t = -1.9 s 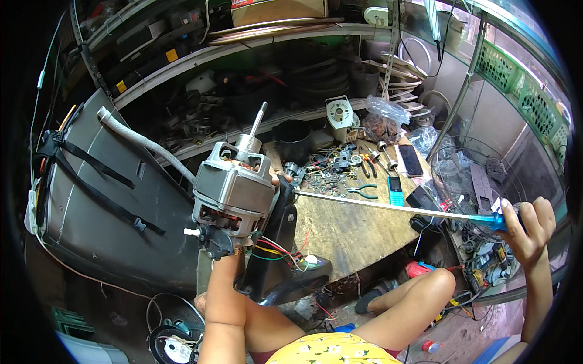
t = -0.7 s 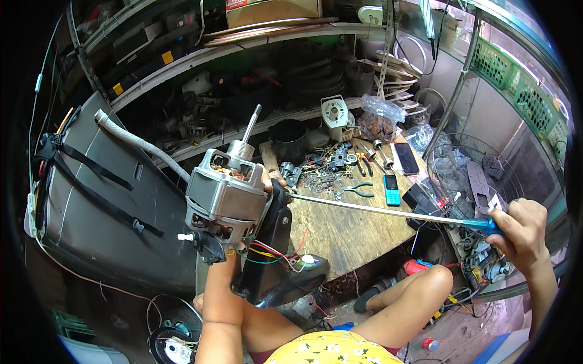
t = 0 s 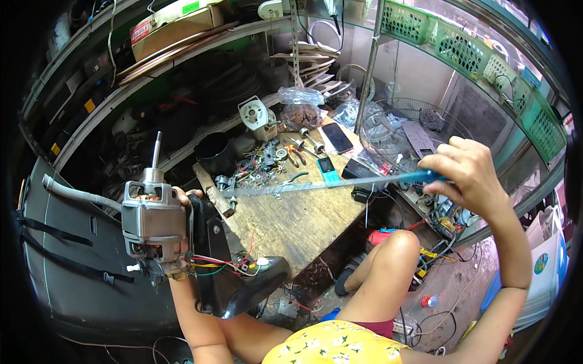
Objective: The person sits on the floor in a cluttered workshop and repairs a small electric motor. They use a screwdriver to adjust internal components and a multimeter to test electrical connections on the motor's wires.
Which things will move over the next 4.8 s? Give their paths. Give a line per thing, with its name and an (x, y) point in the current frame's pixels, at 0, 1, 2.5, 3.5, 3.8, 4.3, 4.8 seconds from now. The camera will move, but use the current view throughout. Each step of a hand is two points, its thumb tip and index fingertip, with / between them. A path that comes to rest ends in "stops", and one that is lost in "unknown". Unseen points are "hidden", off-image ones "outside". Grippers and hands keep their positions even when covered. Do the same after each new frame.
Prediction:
electric fan motor with black plastic neck: (157, 223) (217, 175) (238, 167) (247, 163) (236, 168) (174, 205) (163, 219)
long blue-handled screwdriver: (351, 183) (217, 258) (217, 258) (217, 258) (217, 258) (217, 258) (280, 233)
left hand: (154, 215)/(176, 196) (246, 207)/(182, 178) (249, 197)/(227, 177) (255, 197)/(239, 171) (231, 205)/(231, 170) (160, 211)/(190, 179) (170, 206)/(182, 175)
right hand: (424, 193)/(428, 169) (214, 209)/(203, 130) (234, 213)/(212, 140) (233, 217)/(215, 143) (232, 213)/(216, 140) (238, 199)/(230, 150) (323, 220)/(318, 215)

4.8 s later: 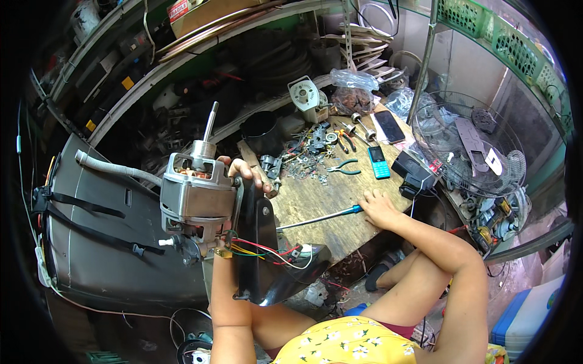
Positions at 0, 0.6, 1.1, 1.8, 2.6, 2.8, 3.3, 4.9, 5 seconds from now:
electric fan motor with black plastic neck: (200, 200) (186, 207) (188, 215) (188, 213) (186, 216) (185, 218) (182, 211) (181, 228) (181, 227)
long blue-handled screwdriver: (321, 218) (383, 190) (368, 199) (383, 200) (385, 191) (374, 177) (388, 195) (388, 189) (388, 188)
left hand: (209, 186)/(224, 155) (198, 199)/(208, 165) (199, 195)/(210, 171) (197, 198)/(212, 168) (202, 203)/(210, 172) (204, 200)/(210, 177) (209, 196)/(221, 187) (202, 175)/(218, 206) (202, 175)/(218, 206)
right hand: (366, 211)/(362, 205) (438, 217)/(432, 199) (462, 215)/(458, 201) (482, 201)/(470, 194) (482, 208)/(484, 194) (472, 186)/(476, 158) (501, 219)/(483, 190) (481, 199)/(487, 167) (482, 197)/(488, 166)

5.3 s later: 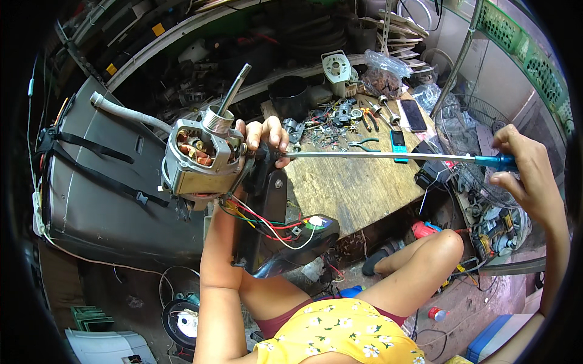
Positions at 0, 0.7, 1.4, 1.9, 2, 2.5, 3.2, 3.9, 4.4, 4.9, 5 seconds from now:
electric fan motor with black plastic neck: (205, 168) (205, 167) (232, 171) (251, 170) (256, 176) (267, 183) (273, 187) (295, 188) (302, 189) (308, 190) (308, 190)
long blue-handled screwdriver: (414, 156) (410, 134) (411, 132) (426, 151) (424, 157) (392, 187) (358, 185) (345, 231) stops
left hand: (238, 118)/(250, 152) (245, 119)/(259, 146) (273, 133)/(291, 149) (290, 145)/(301, 164) (294, 153)/(304, 169) (292, 170)/(300, 183) (294, 181)/(303, 190) (313, 193)/(320, 192) (318, 194)/(325, 191) (332, 192)/(336, 188) (330, 195)/(334, 191)
right hand: (496, 174)/(505, 150) (464, 135)/(468, 120) (452, 130)/(455, 119) (442, 153)/(444, 140) (435, 161)/(438, 147) (397, 190)/(398, 185) (353, 185)/(354, 182) (329, 201)/(327, 199) (328, 152)/(332, 134) (313, 198)/(299, 167) (312, 198)/(301, 170)

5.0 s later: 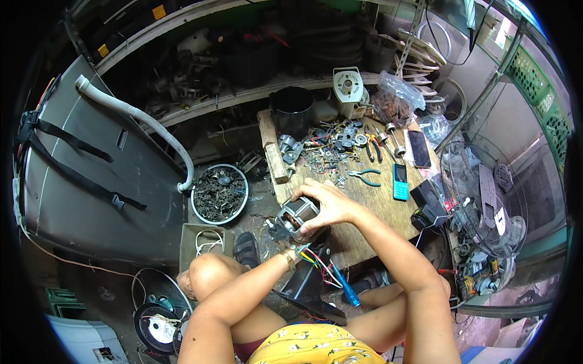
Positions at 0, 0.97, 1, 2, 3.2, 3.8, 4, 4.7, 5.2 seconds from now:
electric fan motor with black plastic neck: (300, 218) (306, 209) (303, 209) (303, 209) (299, 205) (293, 202) (300, 199) stops
long blue-handled screwdriver: (333, 268) (333, 268) (333, 268) (333, 268) (333, 266) (344, 270) (364, 277) (386, 229) (358, 208)
left hand: (322, 224)/(326, 220) (319, 252)/(305, 195) (318, 251)/(305, 195) (313, 243)/(306, 194) (331, 227)/(328, 220) (328, 221)/(325, 215) stops
right hand: (304, 234)/(297, 199) (312, 196)/(296, 171) (312, 180)/(301, 162) (333, 200)/(334, 199) (335, 264)/(348, 253) (358, 303)/(367, 290) (387, 318)/(398, 292) (516, 220)/(525, 161) (470, 175)/(474, 123)

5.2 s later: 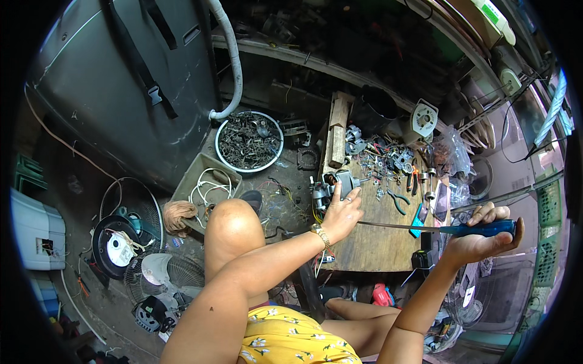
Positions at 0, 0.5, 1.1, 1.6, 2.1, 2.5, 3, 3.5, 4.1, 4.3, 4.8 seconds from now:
long blue-handled screwdriver: (437, 229) (437, 221) (438, 218) (437, 222) (434, 231) (432, 229) (434, 227) (432, 226) (438, 229) (437, 233) (433, 235)
right hand: (511, 242)/(521, 214) (510, 230)/(517, 197) (511, 216)/(518, 196) (487, 222)/(494, 208) (481, 249)/(493, 227) (477, 241)/(485, 222) (477, 239)/(487, 226) (479, 237)/(487, 228) (490, 234)/(498, 216) (490, 239)/(497, 215) (475, 251)/(486, 242)

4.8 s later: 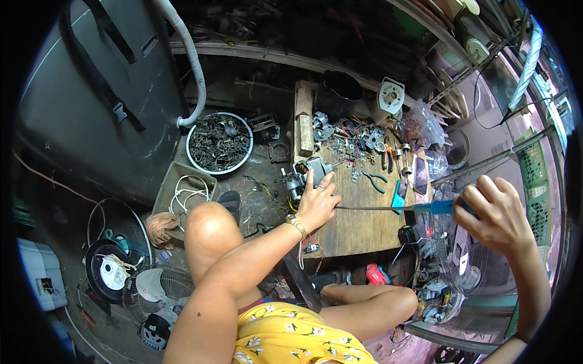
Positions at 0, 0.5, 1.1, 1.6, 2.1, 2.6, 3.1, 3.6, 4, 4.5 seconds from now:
electric fan motor with black plastic neck: (313, 175) (312, 175) (312, 174) (310, 174) (308, 175) (308, 177) (309, 180) (311, 181) (311, 186) (304, 188)
long blue-handled screwdriver: (410, 208) (405, 210) (409, 215) (411, 206) (412, 208) (448, 243) (450, 301) hidden hidden hidden
left hand: (331, 207)/(333, 203) (331, 209)/(333, 202) (330, 210)/(333, 202) (330, 211)/(333, 201) (328, 220)/(335, 191) (319, 182)/(304, 154) (321, 175)/(305, 164) (320, 183)/(306, 155) (318, 192)/(305, 155) (305, 187)/(294, 155)
right hand: (458, 219)/(469, 209) (451, 215)/(462, 208) (450, 224)/(463, 214) (452, 214)/(459, 196) (447, 216)/(457, 198) (493, 274)/(501, 265) (474, 304)/(477, 302) (398, 299)/(400, 297) (441, 267)/(447, 261) (320, 222)/(328, 210)

